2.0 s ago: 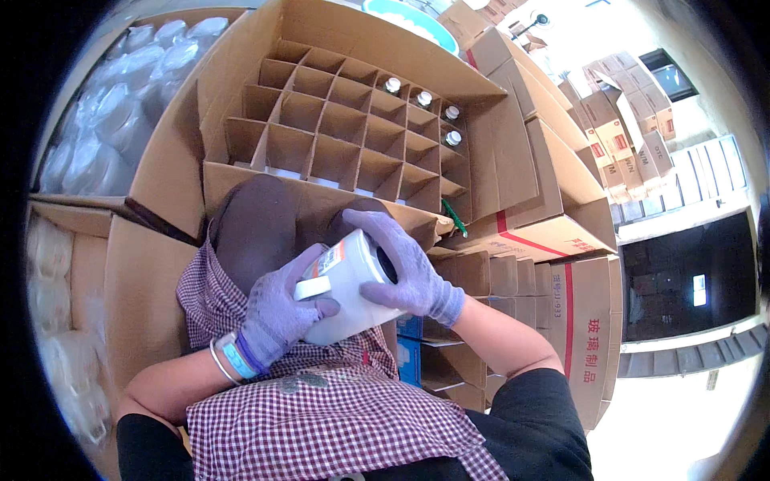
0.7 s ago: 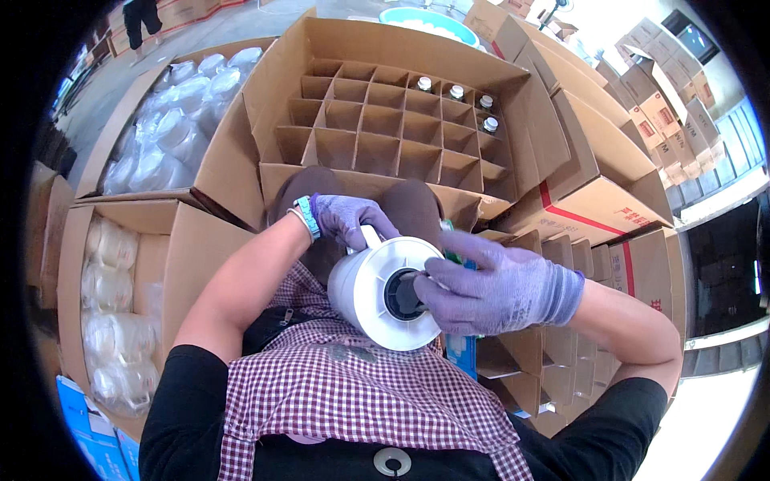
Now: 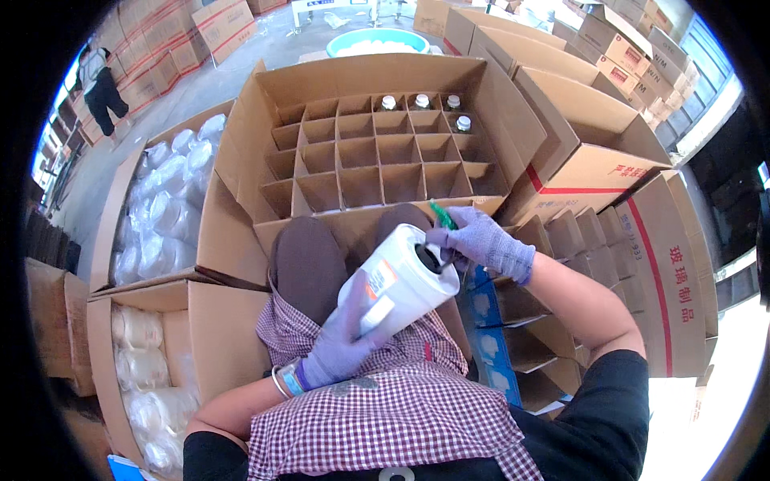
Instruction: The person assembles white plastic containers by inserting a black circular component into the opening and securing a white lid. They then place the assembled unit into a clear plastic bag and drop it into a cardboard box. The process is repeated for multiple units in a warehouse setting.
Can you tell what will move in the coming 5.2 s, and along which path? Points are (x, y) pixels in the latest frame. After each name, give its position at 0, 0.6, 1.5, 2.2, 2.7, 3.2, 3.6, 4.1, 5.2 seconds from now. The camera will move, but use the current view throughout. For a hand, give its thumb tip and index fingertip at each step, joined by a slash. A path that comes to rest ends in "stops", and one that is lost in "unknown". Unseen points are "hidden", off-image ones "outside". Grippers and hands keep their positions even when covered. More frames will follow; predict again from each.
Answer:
white thermos jug with handle: (391, 286) (357, 261) (357, 261) (357, 261) (357, 261) (352, 254) (362, 216) (588, 292) hidden
clear plastic bag: (162, 255) (162, 255) (121, 182) (304, 64) (318, 150) (346, 217) (353, 199) (581, 281) hidden
white thermos jug with handle: (167, 259) (167, 259) (167, 259) (167, 259) (167, 259) (167, 259) hidden hidden (184, 268)
left hand: (383, 326)/(355, 270) (256, 268)/(241, 242) (91, 169)/(91, 152) (337, 143)/(269, 68) (288, 175)/(292, 164) (338, 283)/(318, 273) (312, 219)/(329, 220) (422, 319)/(440, 294) (174, 261)/(160, 239)
right hand: (431, 229)/(439, 234) (480, 174)/(484, 155) (467, 246)/(491, 183) (344, 118)/(337, 111) (377, 172)/(374, 157) (401, 297)/(395, 284) (382, 321)/(400, 260) (582, 331)/(607, 325) (524, 247)/(528, 232)

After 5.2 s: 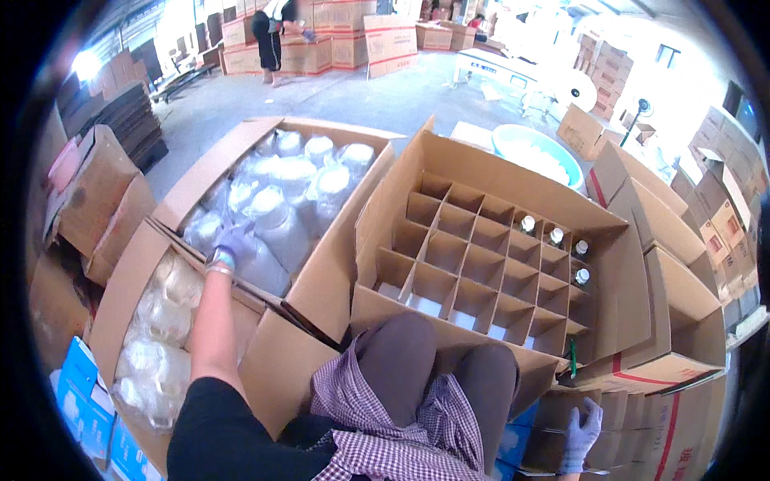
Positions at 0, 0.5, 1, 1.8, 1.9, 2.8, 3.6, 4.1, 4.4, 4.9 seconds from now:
white thermos jug with handle: (260, 265) (273, 272) (453, 444) (383, 307) (409, 328) (545, 370) (519, 352) (562, 349) (530, 407) (454, 414)
white cup-shaped cap: hidden (290, 229) (486, 436) (545, 309) stops
white round base lid with black center: hidden hidden hidden hidden hidden (423, 253) (438, 284) stops
silver glass liner with white stopper: (526, 225) (526, 225) (526, 225) (526, 225) (526, 225) (526, 225) (524, 221) (549, 240) (428, 411) (437, 431)
left hand: (253, 252)/(250, 222) (314, 265)/(293, 204) (375, 418)/(378, 375) (280, 303)/(307, 276) (292, 320)/(315, 288) (413, 262)/(406, 255) (527, 239)/(518, 218) (511, 233)/(533, 168) (436, 414)/(449, 325) (390, 408)/(393, 374)
right hand: (574, 414)/(584, 403) (479, 402)/(521, 360) (493, 433)/(499, 415) (502, 302)/(525, 275) (477, 321)/(448, 333) (535, 420)/(577, 391) (548, 407)/(553, 386) (572, 387)/(571, 372) (569, 400)/(573, 370) (505, 380)/(505, 369)

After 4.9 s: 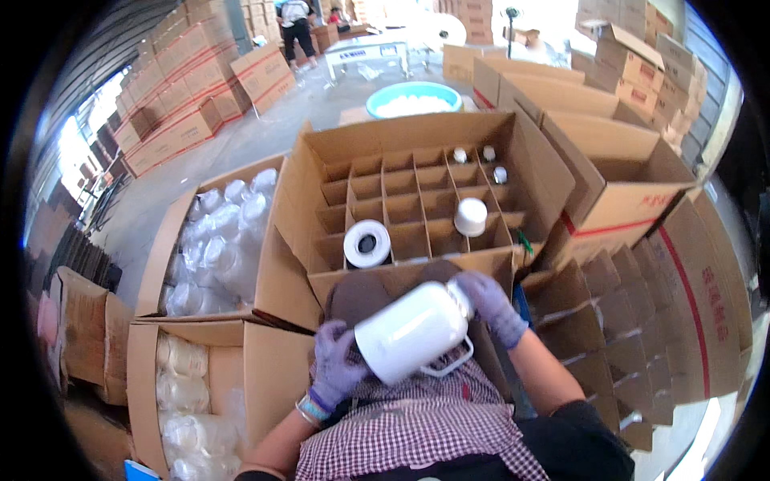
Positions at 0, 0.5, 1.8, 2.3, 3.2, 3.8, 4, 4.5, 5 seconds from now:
white thermos jug with handle: (413, 331) (362, 346) (367, 303) (318, 287) (348, 288) (394, 309) (393, 310) (402, 308) (399, 324)
white cup-shaped cap: (470, 216) (470, 216) (470, 216) (422, 221) (422, 312) (412, 361) (408, 357) (409, 358) (402, 364)
white round base lid with black center: (367, 244) (367, 244) (367, 244) (367, 244) (367, 244) (363, 243) (361, 239) (391, 230) (395, 250)
silver glass liner with white stopper: (402, 337) (426, 353) (419, 286) (368, 258) (383, 269) (396, 279) (392, 275) hidden hidden
left hand: (375, 362)/(358, 332) (361, 343)/(354, 302) (299, 325)/(325, 311) (279, 315)/(286, 298) (303, 323)/(288, 304) (372, 259)/(345, 228) (380, 251)/(365, 232) (407, 277)/(397, 240) (418, 297)/(403, 244)
right hand: (459, 288)/(455, 279) (401, 392)/(405, 314) (395, 323)/(402, 258) (434, 240)/(428, 205) (430, 295)/(404, 310) (396, 314)/(392, 285) (414, 297)/(406, 268) (384, 242)/(378, 219) (400, 265)/(385, 244)

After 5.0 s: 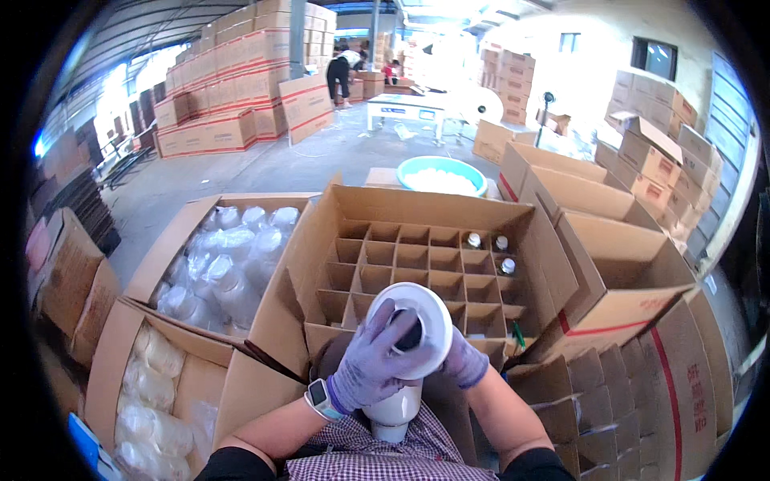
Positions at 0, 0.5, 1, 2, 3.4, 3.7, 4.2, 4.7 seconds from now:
white thermos jug with handle: (395, 394) (386, 386) (385, 374) (388, 372) (398, 418) (398, 420) (418, 412) (372, 433)
white round base lid with black center: (408, 328) (406, 306) (385, 331) (389, 325) (420, 390) (417, 388) (448, 387) (376, 432)
left hand: (419, 375)/(418, 325) (402, 347)/(404, 316) (377, 339)/(393, 332) (346, 325)/(357, 322) (385, 393)/(377, 366) (374, 409)/(364, 374) (400, 438)/(379, 385) (362, 419)/(384, 401)
right hand: (407, 341)/(398, 318) (436, 317)/(435, 292) (415, 338)/(404, 335) (431, 326)/(411, 317) (407, 432)/(377, 391) (395, 406)/(384, 353) (421, 387)/(433, 348) (388, 471)/(326, 425)

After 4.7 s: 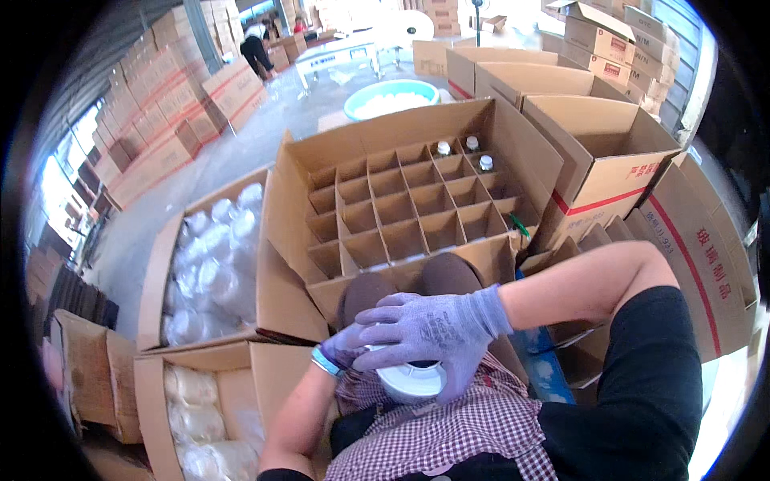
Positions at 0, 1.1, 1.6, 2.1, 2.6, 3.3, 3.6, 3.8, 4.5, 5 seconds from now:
white thermos jug with handle: (411, 370) (423, 366) (426, 363) (441, 349) (435, 357) (409, 309) (412, 314) (412, 314) (412, 314) (403, 316)
white cup-shaped cap: hidden hidden hidden hidden hidden (423, 364) (425, 365) (425, 365) (425, 365) (440, 367)
white round base lid with black center: (413, 367) (433, 343) (431, 336) (453, 308) (444, 329) (396, 261) hidden hidden hidden hidden
clear plastic bag: (226, 286) (226, 286) (226, 286) (226, 286) (226, 286) (231, 279) (205, 199) (274, 162) (353, 210) (394, 300)
left hand: (398, 359)/(412, 333) (414, 362)/(410, 321) (409, 360)/(405, 319) (422, 359)/(407, 325) (433, 370)/(413, 325) (211, 262)/(211, 273) (147, 176)/(167, 158) (203, 107)/(243, 85) (314, 238)/(319, 229) (373, 345)/(364, 328)
right hand: (441, 404)/(361, 378) (436, 342)/(405, 306) (441, 371)/(393, 339) (428, 333)/(405, 302) (456, 364)/(405, 321) (424, 284)/(415, 249) (376, 267)/(357, 210) (294, 277)/(295, 216) (413, 226)/(413, 216) (458, 368)/(453, 358)

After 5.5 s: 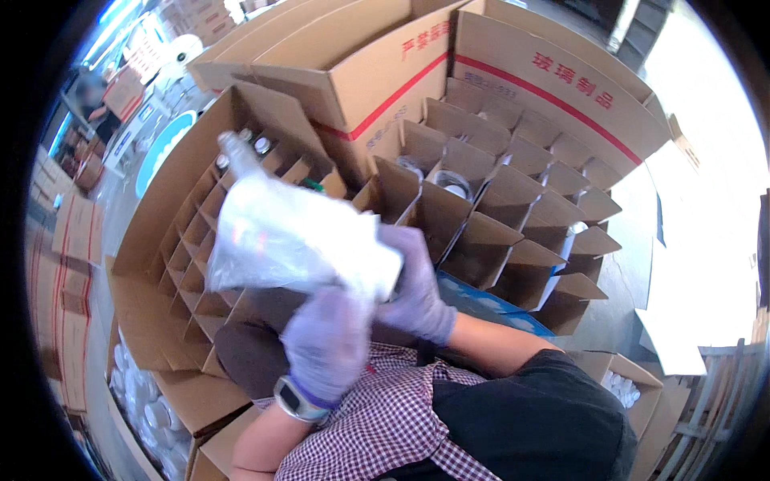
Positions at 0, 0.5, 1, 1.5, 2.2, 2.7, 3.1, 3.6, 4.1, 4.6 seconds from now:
white thermos jug with handle: (307, 243) (511, 200) hidden hidden hidden hidden hidden hidden hidden hidden
clear plastic bag: (289, 234) (503, 195) hidden hidden hidden hidden hidden hidden hidden hidden
white thermos jug with handle: (173, 412) (179, 410) (183, 407) (148, 394) (266, 419) (260, 399) (221, 391) (207, 371) (241, 364) (311, 240)
white cup-shaped cap: (156, 415) (158, 413) (160, 411) (117, 393) (265, 407) (267, 349) (210, 367) (240, 213) stops
white round base lid with black center: hidden hidden hidden hidden hidden hidden hidden (163, 406) (181, 386) (205, 275)
left hand: (359, 321)/(345, 290) (198, 357)/(194, 346) (176, 417)/(162, 423) (132, 389)/(115, 397) (251, 430)/(228, 426) (239, 451)/(229, 436) (198, 412)/(197, 399) (177, 414)/(168, 411) (186, 406)/(186, 388) (222, 281)/(210, 274)
right hand: (356, 298)/(381, 234) (531, 194)/(552, 184) (495, 173)/(506, 170) (299, 210)/(287, 180) (274, 409)/(230, 360) (256, 337)/(256, 332) (246, 382)/(201, 385) (204, 297)/(214, 302) (254, 329)/(258, 301) (361, 238)/(364, 189)

